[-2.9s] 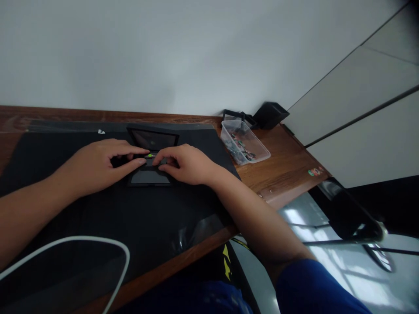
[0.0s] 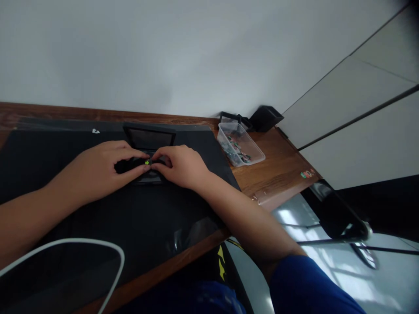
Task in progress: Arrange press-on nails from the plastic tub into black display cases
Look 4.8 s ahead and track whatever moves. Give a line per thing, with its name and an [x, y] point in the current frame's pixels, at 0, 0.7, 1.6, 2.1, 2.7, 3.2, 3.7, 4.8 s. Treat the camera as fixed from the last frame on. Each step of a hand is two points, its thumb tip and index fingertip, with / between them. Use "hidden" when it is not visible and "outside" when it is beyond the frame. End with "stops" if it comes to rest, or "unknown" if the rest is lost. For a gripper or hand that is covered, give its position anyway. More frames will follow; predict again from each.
left hand: [147, 166]/[146, 158] [135, 156]/[132, 153] [134, 159]/[131, 158] [134, 158]/[131, 151] [134, 160]/[131, 154] [133, 161]/[130, 155] [134, 156]/[134, 157] [142, 166]/[151, 158]
right hand: [152, 165]/[151, 162] [259, 97]/[238, 119] [227, 150]/[225, 147] [231, 144]/[228, 137] [227, 147]/[226, 146] [235, 129]/[232, 128] [228, 126]/[226, 124] [160, 168]/[162, 171]

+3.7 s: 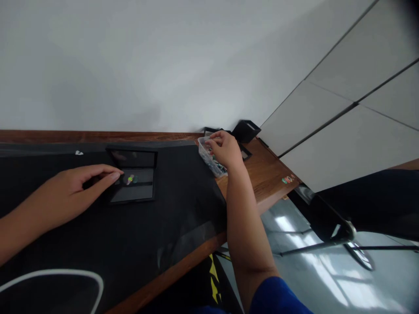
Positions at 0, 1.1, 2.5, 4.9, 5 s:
left hand: [117, 174]/[119, 174] [125, 184]/[136, 174] [124, 183]/[126, 174] unknown
right hand: [209, 141]/[207, 138] [144, 184]/[146, 187] [139, 184]/[141, 180] [217, 139]/[214, 139] [214, 134]/[211, 133]

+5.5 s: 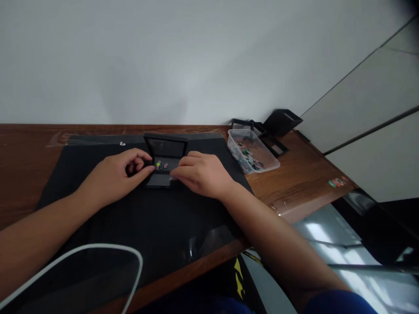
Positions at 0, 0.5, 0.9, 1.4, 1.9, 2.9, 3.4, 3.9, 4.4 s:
blue-grey press-on nail: [172, 174] [177, 169] [176, 170] [175, 169] [173, 168] [168, 165] [171, 165] [172, 166] [174, 160]
left hand: [152, 167]/[148, 163] [154, 168]/[152, 166] [154, 168]/[154, 165] [154, 168]/[157, 164] [154, 168]/[156, 160] [153, 168]/[162, 161] stops
right hand: [174, 173]/[171, 176] [185, 168]/[182, 171] [190, 166]/[180, 169] [172, 173]/[178, 171] [164, 169]/[171, 165] [174, 175]/[171, 173] [171, 168]/[171, 166] [172, 168]/[173, 167] [173, 159]/[176, 162]

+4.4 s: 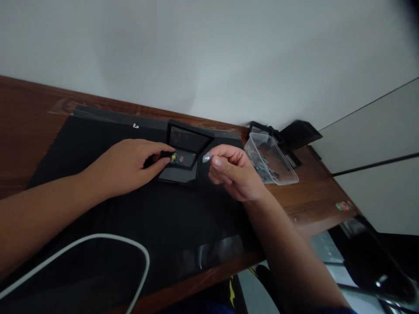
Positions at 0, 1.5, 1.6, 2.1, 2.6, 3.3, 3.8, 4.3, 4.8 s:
blue-grey press-on nail: [206, 159] [183, 172] [181, 171] [188, 175] [186, 180] [197, 183] [194, 196] [190, 188] [189, 182]
left hand: [169, 160]/[176, 152] [179, 170]/[182, 174] [180, 169]/[182, 171] [180, 182]/[181, 175] [181, 183]/[183, 175] [187, 183]/[185, 179] [188, 196]/[196, 182] [186, 183]/[188, 185] [183, 176]/[192, 180]
right hand: [209, 158]/[206, 161] [176, 187]/[184, 179] [176, 187]/[184, 179] [191, 178]/[190, 174] [185, 188]/[183, 181] [196, 193]/[196, 185] [190, 201]/[190, 193] [186, 194]/[182, 186] [182, 197]/[181, 185]

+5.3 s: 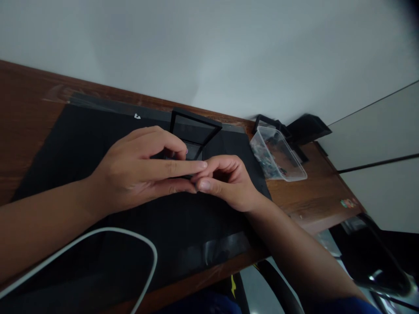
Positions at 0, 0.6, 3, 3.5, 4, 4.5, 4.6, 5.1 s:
blue-grey press-on nail: [194, 162] [193, 152] stops
dark green patterned press-on nail: hidden hidden hidden hidden [202, 171] [191, 175] [190, 173] [191, 162]
left hand: [194, 180]/[212, 170] [176, 152]/[179, 146] unknown
right hand: [192, 186]/[197, 186] [187, 152]/[190, 155] [262, 152]/[259, 150] [274, 125]/[270, 124] [209, 171]/[200, 171] [205, 184]/[193, 184] [204, 185]/[192, 183] [199, 176]/[189, 175]

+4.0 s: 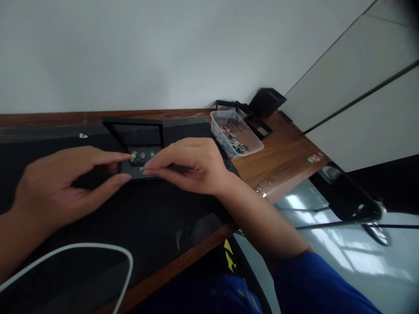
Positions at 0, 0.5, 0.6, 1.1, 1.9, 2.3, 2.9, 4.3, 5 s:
dark green patterned press-on nail: [143, 170] [133, 177] [132, 175] [134, 165] [133, 173] [133, 168] [133, 169] [137, 168] [140, 173]
left hand: [126, 179]/[133, 164] [130, 177]/[138, 178] [129, 175]/[139, 175] [127, 166]/[131, 170] [130, 168]/[131, 177] [124, 170]/[133, 172] [128, 181]/[137, 176] [130, 178]/[136, 173] [131, 182]/[139, 182]
right hand: [146, 168]/[145, 170] [143, 181]/[138, 184] [143, 182]/[137, 184] [142, 176]/[135, 177] [131, 186]/[125, 168] [135, 175]/[127, 166] [128, 180]/[127, 172] [126, 188]/[132, 174] [131, 188]/[130, 183]

